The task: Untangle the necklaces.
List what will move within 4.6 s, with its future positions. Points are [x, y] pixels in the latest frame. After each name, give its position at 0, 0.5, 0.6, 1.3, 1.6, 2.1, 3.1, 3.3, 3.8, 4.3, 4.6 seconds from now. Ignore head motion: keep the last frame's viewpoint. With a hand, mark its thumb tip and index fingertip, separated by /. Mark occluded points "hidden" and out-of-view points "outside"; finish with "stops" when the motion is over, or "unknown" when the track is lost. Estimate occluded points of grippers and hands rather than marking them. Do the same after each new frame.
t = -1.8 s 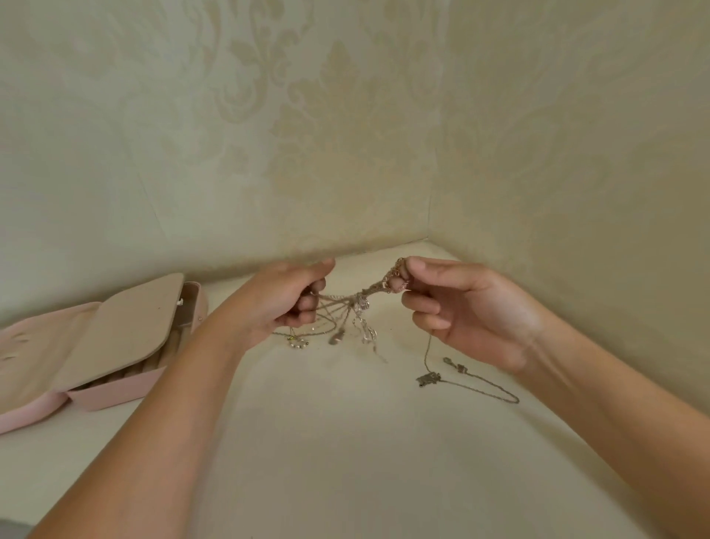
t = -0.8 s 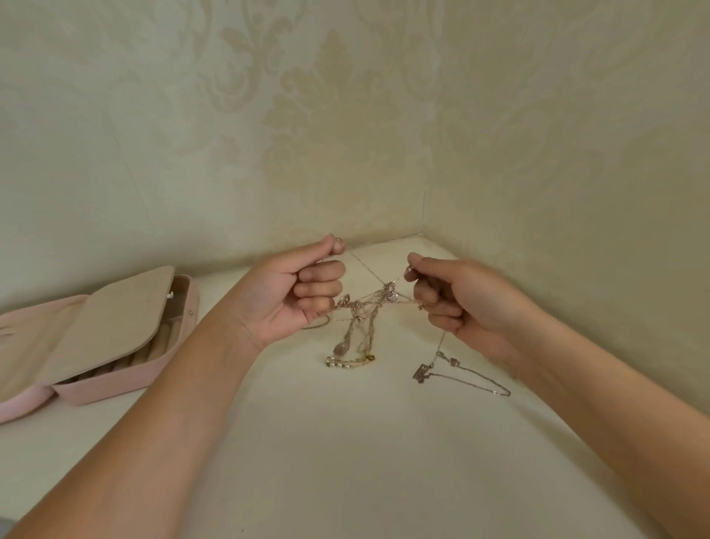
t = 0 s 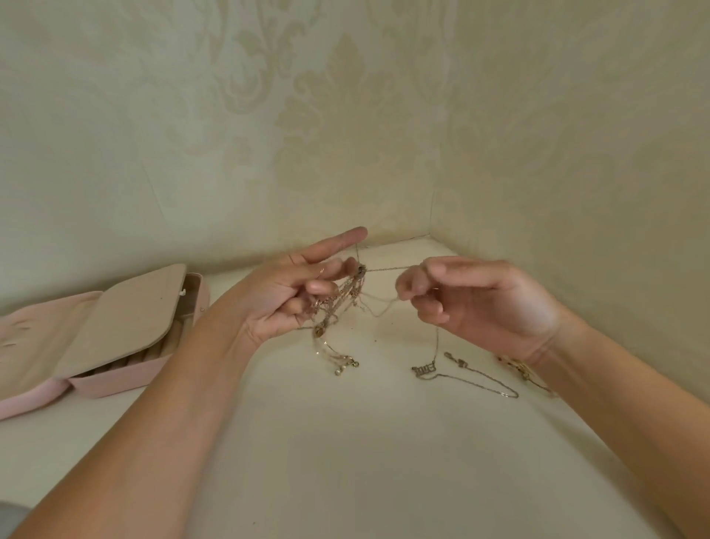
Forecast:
tangled bunch of necklaces: [342, 302] [338, 318] [342, 320] [375, 341] [373, 342] [378, 334] [378, 327] [373, 333] [371, 337] [375, 349] [389, 334]
left hand: [341, 269]/[367, 237] [345, 278]/[370, 270] [360, 300]/[374, 272] [392, 355]/[427, 276] [407, 323]/[423, 266] [397, 314]/[411, 247] [406, 295]/[406, 235] [379, 290]/[393, 241] [409, 304]/[402, 228] [400, 310]/[414, 239] [398, 334]/[415, 256]
right hand: [425, 278]/[424, 298] [464, 262]/[458, 290] [469, 262]/[465, 289] [384, 320]/[381, 321] [382, 317]/[387, 314] [390, 316]/[399, 305] [408, 283]/[403, 294] [440, 250]/[436, 254] [373, 323]/[371, 310] [373, 331]/[366, 327] [404, 302]/[400, 301]

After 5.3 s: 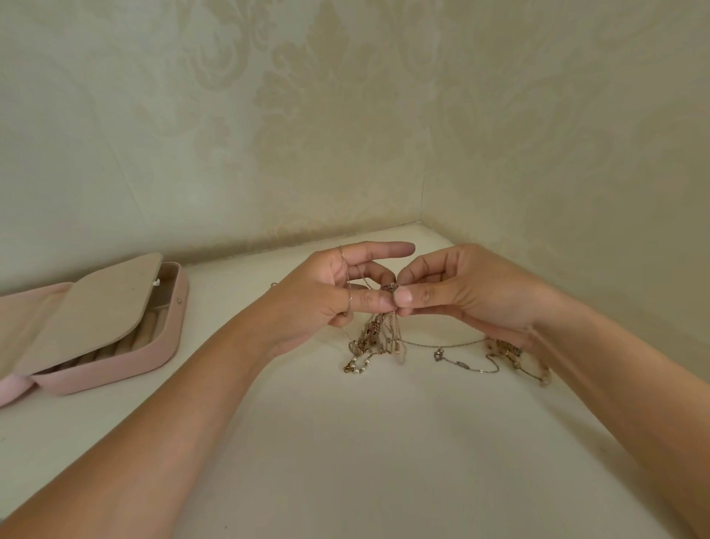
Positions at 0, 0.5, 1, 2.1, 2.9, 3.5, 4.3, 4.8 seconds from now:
tangled bunch of necklaces: [378, 327] [378, 318] [370, 322] [352, 328] [360, 318] [386, 318] [357, 332] [299, 303]
left hand: [400, 311]/[419, 253] [387, 285]/[421, 247] [394, 280]/[391, 282] [365, 296]/[381, 301] [385, 317]/[397, 276] [397, 301]/[394, 294] [364, 233]/[362, 305] [282, 232]/[277, 238]
right hand: [398, 303]/[395, 299] [390, 283]/[408, 277] [392, 285]/[394, 288] [373, 290]/[394, 301] [382, 277]/[388, 281] [429, 270]/[425, 258] [361, 322]/[373, 304] [404, 302]/[420, 302]

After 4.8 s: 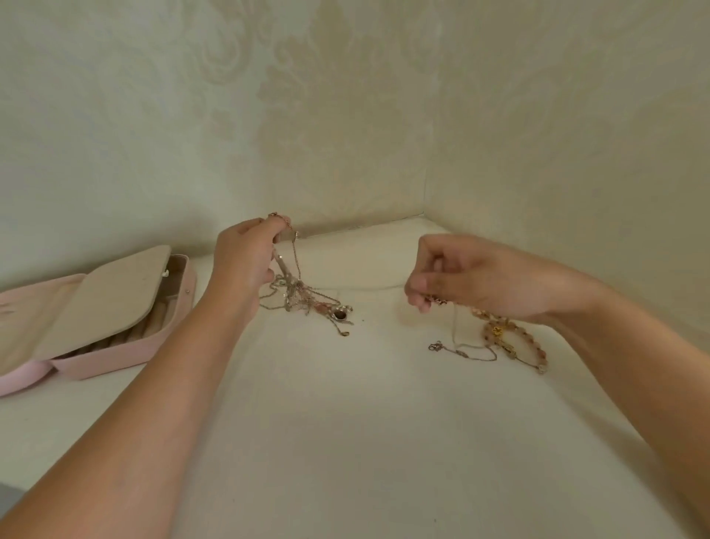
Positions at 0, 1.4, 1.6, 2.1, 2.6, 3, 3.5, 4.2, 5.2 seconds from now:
tangled bunch of necklaces: [302, 292] [288, 231] [257, 265] [292, 287] [314, 316] [315, 320] [333, 309] [388, 307] [390, 288]
left hand: [285, 224]/[281, 230] [175, 213]/[202, 191] [159, 233]/[180, 193] [228, 229]/[280, 213] [267, 308]/[280, 309] [279, 340]/[304, 344] [326, 316]/[328, 315] [394, 279]/[400, 280] [384, 258]/[392, 273]
right hand: [404, 291]/[419, 291] [423, 203]/[419, 212] [405, 194]/[402, 195] [401, 139]/[409, 127] [434, 211]/[428, 206] [376, 244]/[362, 247] [341, 307]/[339, 309] [405, 273]/[399, 281] [431, 224]/[426, 237]

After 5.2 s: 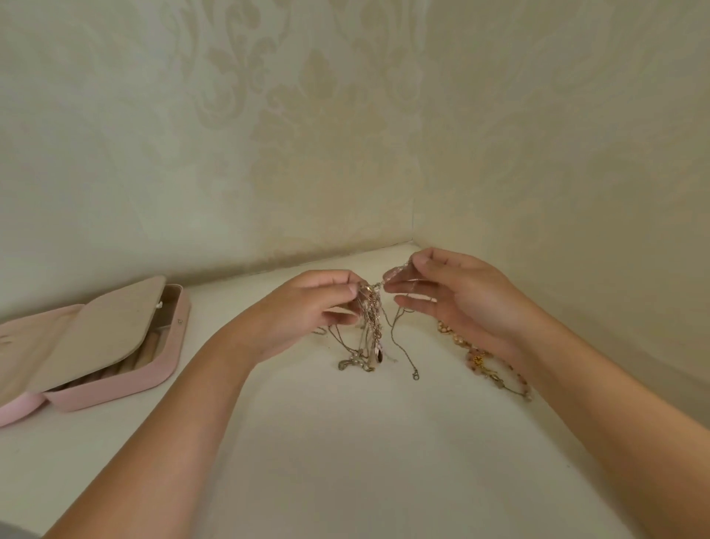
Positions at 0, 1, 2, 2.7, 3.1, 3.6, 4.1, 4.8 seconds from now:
tangled bunch of necklaces: [371, 320] [352, 313] [347, 309] [351, 324] [348, 321] [353, 342] [357, 340] [362, 312]
left hand: [364, 291]/[372, 306] [362, 291]/[355, 288] [343, 254]/[348, 262] [364, 271]/[380, 285] [352, 261]/[368, 273] [386, 296]/[383, 307] [380, 277]/[385, 297] [364, 246]/[367, 273]
right hand: [409, 259]/[404, 272] [400, 250]/[405, 268] [384, 272]/[382, 282] [370, 287]/[368, 297] [378, 308]/[366, 307] [392, 285]/[386, 287] [373, 302]/[372, 308] [388, 280]/[391, 282]

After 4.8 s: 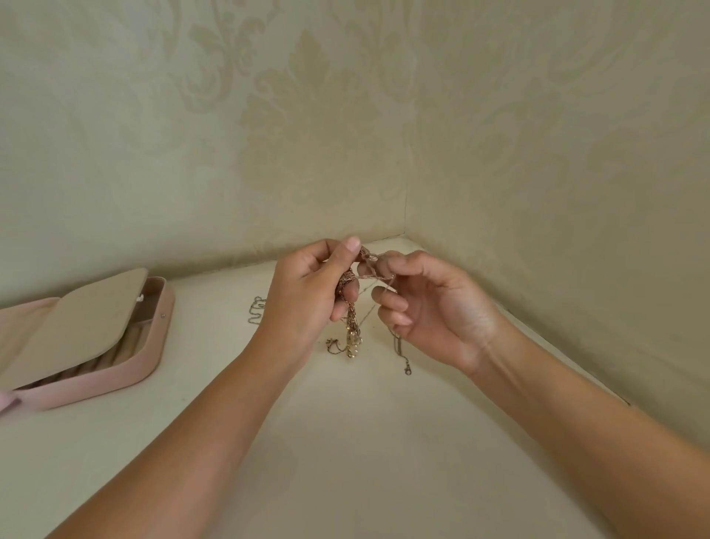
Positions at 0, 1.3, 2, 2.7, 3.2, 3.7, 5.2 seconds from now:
tangled bunch of necklaces: [354, 306] [365, 306] [346, 308] [282, 281] [325, 300] [331, 306] [344, 318]
left hand: [355, 237]/[359, 265] [365, 241]/[373, 276] [354, 255]/[358, 287] [280, 213]/[280, 231] [336, 259]/[322, 278] [347, 267]/[380, 254] [361, 274]/[355, 286]
right hand: [381, 272]/[384, 274] [406, 267]/[394, 262] [384, 315]/[366, 334] [405, 280]/[381, 287] [470, 217]/[459, 221] [401, 277]/[400, 289] [376, 292]/[367, 290]

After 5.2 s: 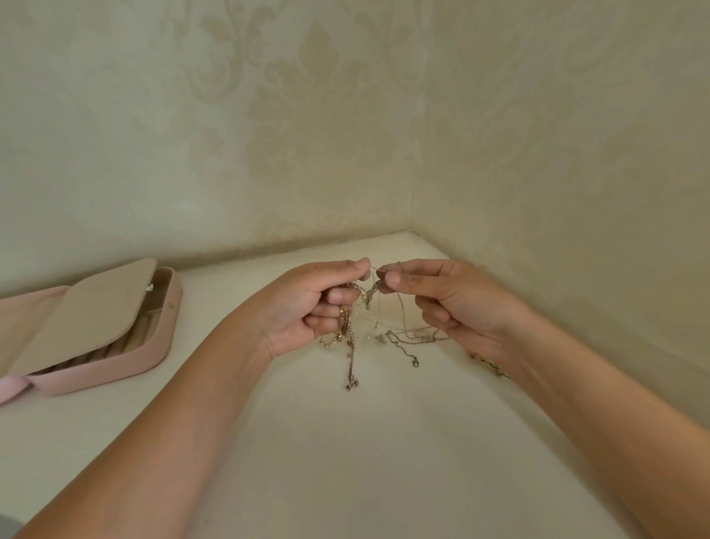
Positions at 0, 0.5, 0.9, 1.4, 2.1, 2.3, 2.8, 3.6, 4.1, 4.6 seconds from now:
tangled bunch of necklaces: [353, 309] [358, 313] [358, 347] [359, 348] [355, 336] [370, 335] [365, 324] [374, 322] [373, 326] [370, 316]
left hand: [371, 266]/[365, 278] [361, 253]/[370, 272] [396, 300]/[419, 308] [347, 270]/[397, 324] [333, 364]/[356, 347] [364, 407]/[375, 345] [397, 409]/[378, 326] [371, 309]/[369, 297] [382, 287]/[380, 296] [381, 254]/[393, 283]
right hand: [386, 283]/[376, 281] [392, 285]/[386, 287] [400, 244]/[361, 290] [414, 248]/[413, 259] [457, 242]/[437, 286] [442, 292]/[452, 320] [370, 320]/[375, 310] [385, 276]/[383, 275] [383, 297]/[378, 294] [390, 278]/[389, 281]

